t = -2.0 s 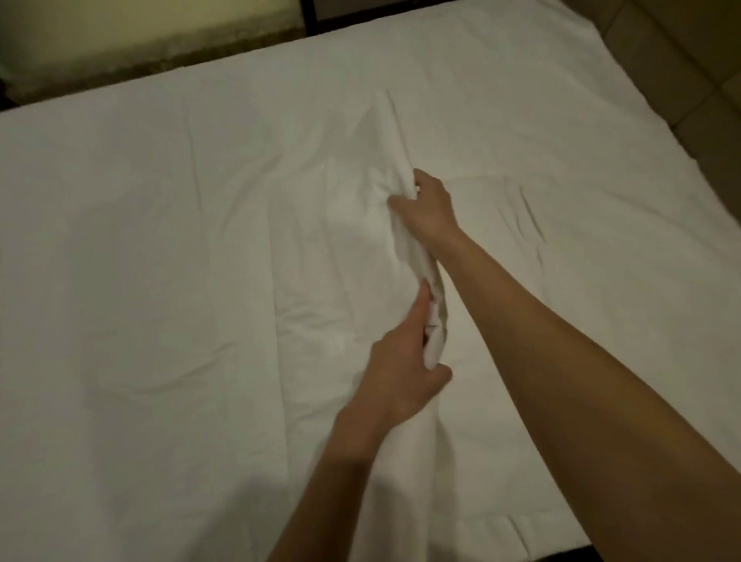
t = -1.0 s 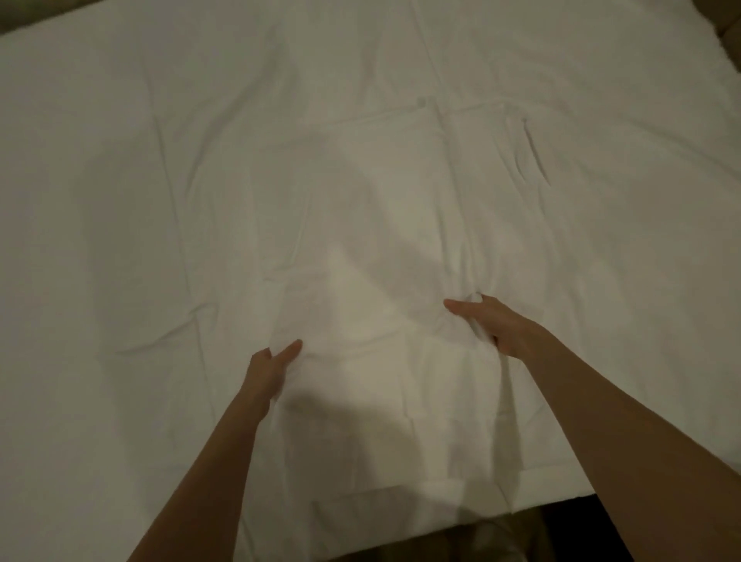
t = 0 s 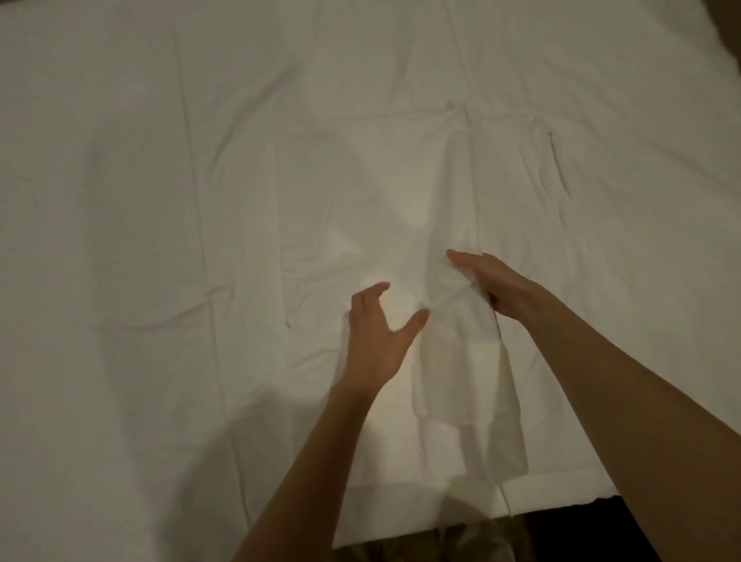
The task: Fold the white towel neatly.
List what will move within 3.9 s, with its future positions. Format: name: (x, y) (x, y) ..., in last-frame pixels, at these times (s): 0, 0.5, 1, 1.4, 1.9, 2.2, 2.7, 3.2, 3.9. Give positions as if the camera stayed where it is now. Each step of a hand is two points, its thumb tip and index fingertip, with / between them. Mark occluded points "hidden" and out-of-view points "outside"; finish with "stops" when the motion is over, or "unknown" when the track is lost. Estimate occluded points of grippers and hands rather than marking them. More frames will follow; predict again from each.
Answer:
white towel: (388, 278) (212, 267) (158, 331) (175, 327) (295, 277) (376, 287) (384, 298) (385, 304) (382, 261)
left hand: (428, 307)/(387, 282) (125, 268)/(180, 262) (90, 311)/(104, 324) (94, 338)/(90, 321) (353, 313)/(366, 240) (411, 326)/(394, 297) (294, 322)/(293, 327) (316, 352)/(300, 361) (296, 173)/(285, 177)
right hand: (444, 251)/(437, 262) (126, 253)/(131, 237) (154, 267)/(174, 238) (256, 301)/(268, 265) (356, 112)/(325, 145) (435, 200)/(436, 184) (435, 218)/(439, 203) (460, 335)/(470, 337) (442, 137)/(451, 123)

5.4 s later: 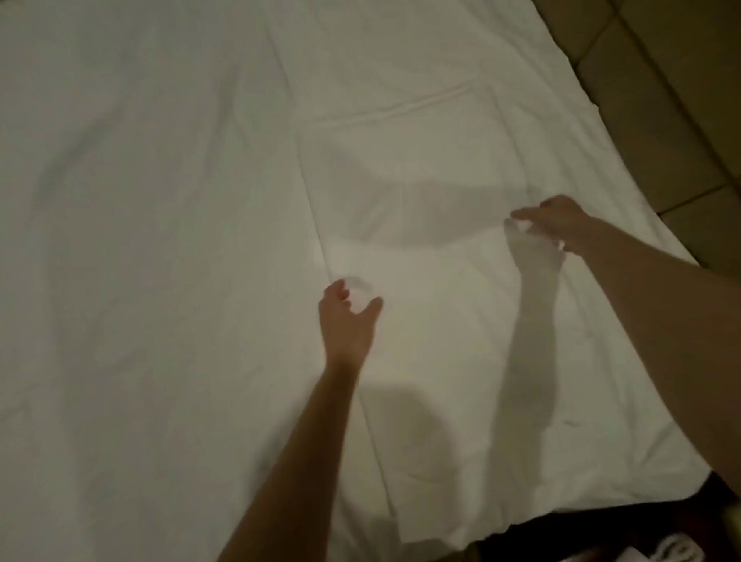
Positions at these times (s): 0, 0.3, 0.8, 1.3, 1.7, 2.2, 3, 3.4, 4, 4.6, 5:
white towel: (431, 295) (449, 294) (434, 297) (356, 329) (315, 390) (314, 307) (360, 250) (367, 244) (364, 254) (375, 254) (375, 254)
left hand: (388, 297)/(353, 284) (372, 301)/(367, 308) (385, 384)/(377, 378) (238, 444)/(240, 440) (184, 494)/(188, 478) (168, 264)/(211, 264) (298, 187)/(279, 175) (351, 235)/(355, 208) (307, 186)/(290, 173) (343, 238)/(349, 203) (334, 176)/(326, 143)
right hand: (509, 215)/(528, 214) (531, 264)/(539, 265) (534, 318)/(537, 314) (394, 469)/(418, 460) (336, 542)/(366, 535) (450, 335)/(429, 343) (467, 223)/(490, 204) (357, 242)/(361, 211) (456, 227)/(476, 235) (349, 259)/(356, 223) (458, 205)/(473, 181)

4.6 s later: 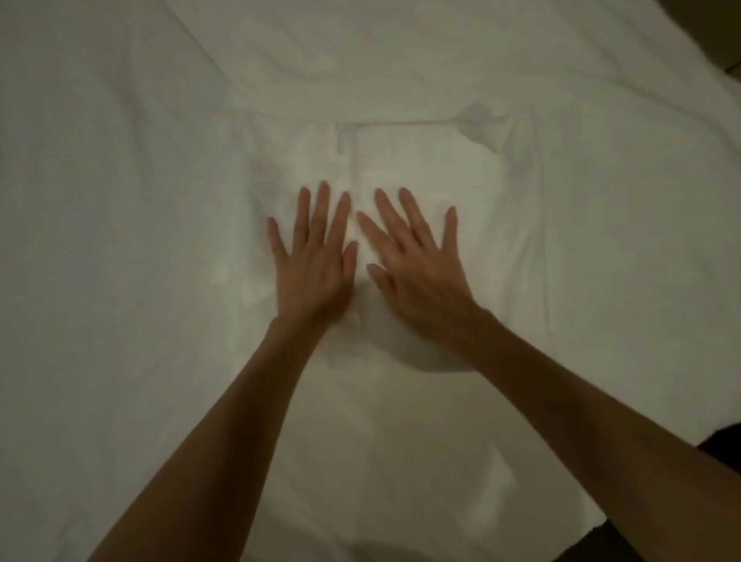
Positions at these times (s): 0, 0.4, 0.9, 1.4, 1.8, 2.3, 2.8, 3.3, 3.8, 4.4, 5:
white towel: (394, 243) (394, 243) (389, 250) (227, 314) hidden hidden hidden hidden hidden hidden hidden
left hand: (355, 239)/(344, 190) (311, 159)/(284, 119) (309, 278)/(298, 271) outside unknown
right hand: (371, 263)/(363, 214) (478, 144)/(486, 106) (490, 252)/(491, 249) (499, 239)/(496, 198) unknown

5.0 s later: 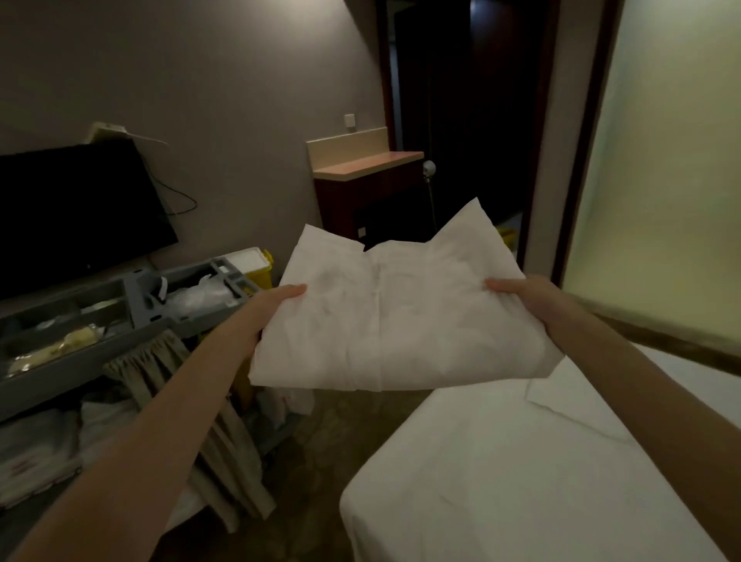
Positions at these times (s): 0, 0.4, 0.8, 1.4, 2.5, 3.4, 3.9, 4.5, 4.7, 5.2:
white towel: (399, 311) (332, 281) (314, 253) (365, 234) (537, 240) (602, 328) (588, 374) stops
left hand: (312, 281)/(308, 295) (270, 269)/(270, 276) (269, 246)/(273, 252) (347, 220)/(351, 223) (542, 219)/(550, 223) (612, 310)/(618, 312) (598, 350)/(596, 356) (609, 373)/(628, 382) (615, 378)/(633, 387) (607, 375)/(619, 383)
right hand: (479, 281)/(483, 288) (393, 257)/(399, 261) (358, 231)/(366, 234) (398, 222)/(412, 228) (548, 244)/(559, 254) (599, 351)/(603, 362) (581, 400)/(575, 403) (595, 369)/(612, 377) (613, 396)/(633, 409) (580, 387)/(594, 405)

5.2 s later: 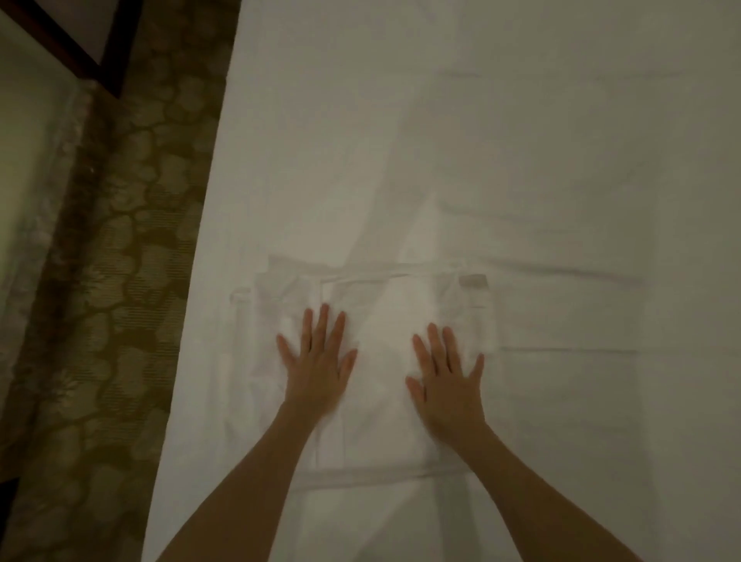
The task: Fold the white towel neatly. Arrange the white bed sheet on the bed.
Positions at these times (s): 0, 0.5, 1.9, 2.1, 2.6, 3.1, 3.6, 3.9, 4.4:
white bed sheet: (463, 174) (463, 174) (463, 174) (463, 174) (463, 174) (463, 174) (463, 174) (463, 174) outside
left hand: (350, 343)/(335, 321) (362, 456)/(367, 436) unknown
right hand: (412, 379)/(421, 345) (457, 481)/(451, 445) unknown

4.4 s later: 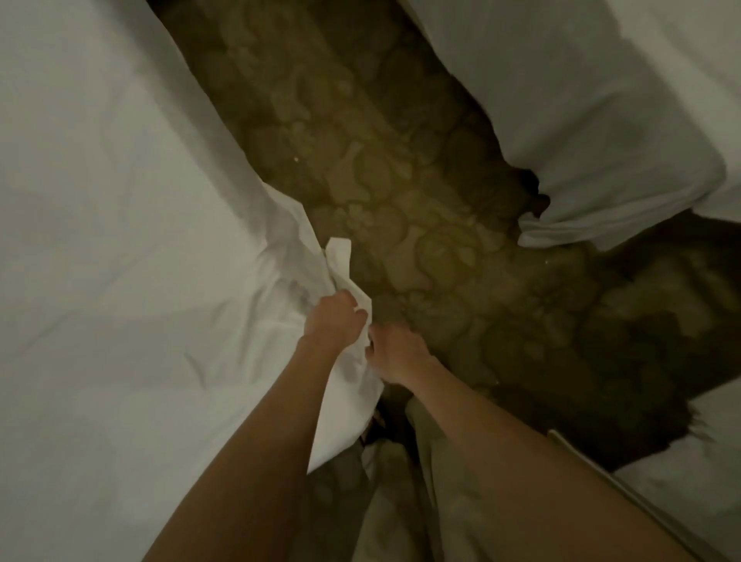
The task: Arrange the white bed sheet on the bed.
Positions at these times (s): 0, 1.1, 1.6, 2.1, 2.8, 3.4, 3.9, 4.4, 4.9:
white bed sheet: (116, 255) (197, 257) (144, 259) (65, 282) (26, 345) (6, 359) outside outside outside
left hand: (361, 306)/(350, 302) (339, 290)/(341, 294) (321, 296)/(333, 286) (213, 273)/(205, 260) (224, 318)/(230, 319) (168, 398)/(176, 397) (147, 444)/(104, 411) (29, 513)/(15, 506) (97, 534)/(98, 530)
right hand: (365, 342)/(372, 339) (363, 308)/(359, 315) (353, 265)/(346, 275) (267, 316)/(232, 303) (250, 346)/(245, 347) (245, 307)/(278, 301) (78, 413)/(102, 401) outside (145, 496)/(150, 531)

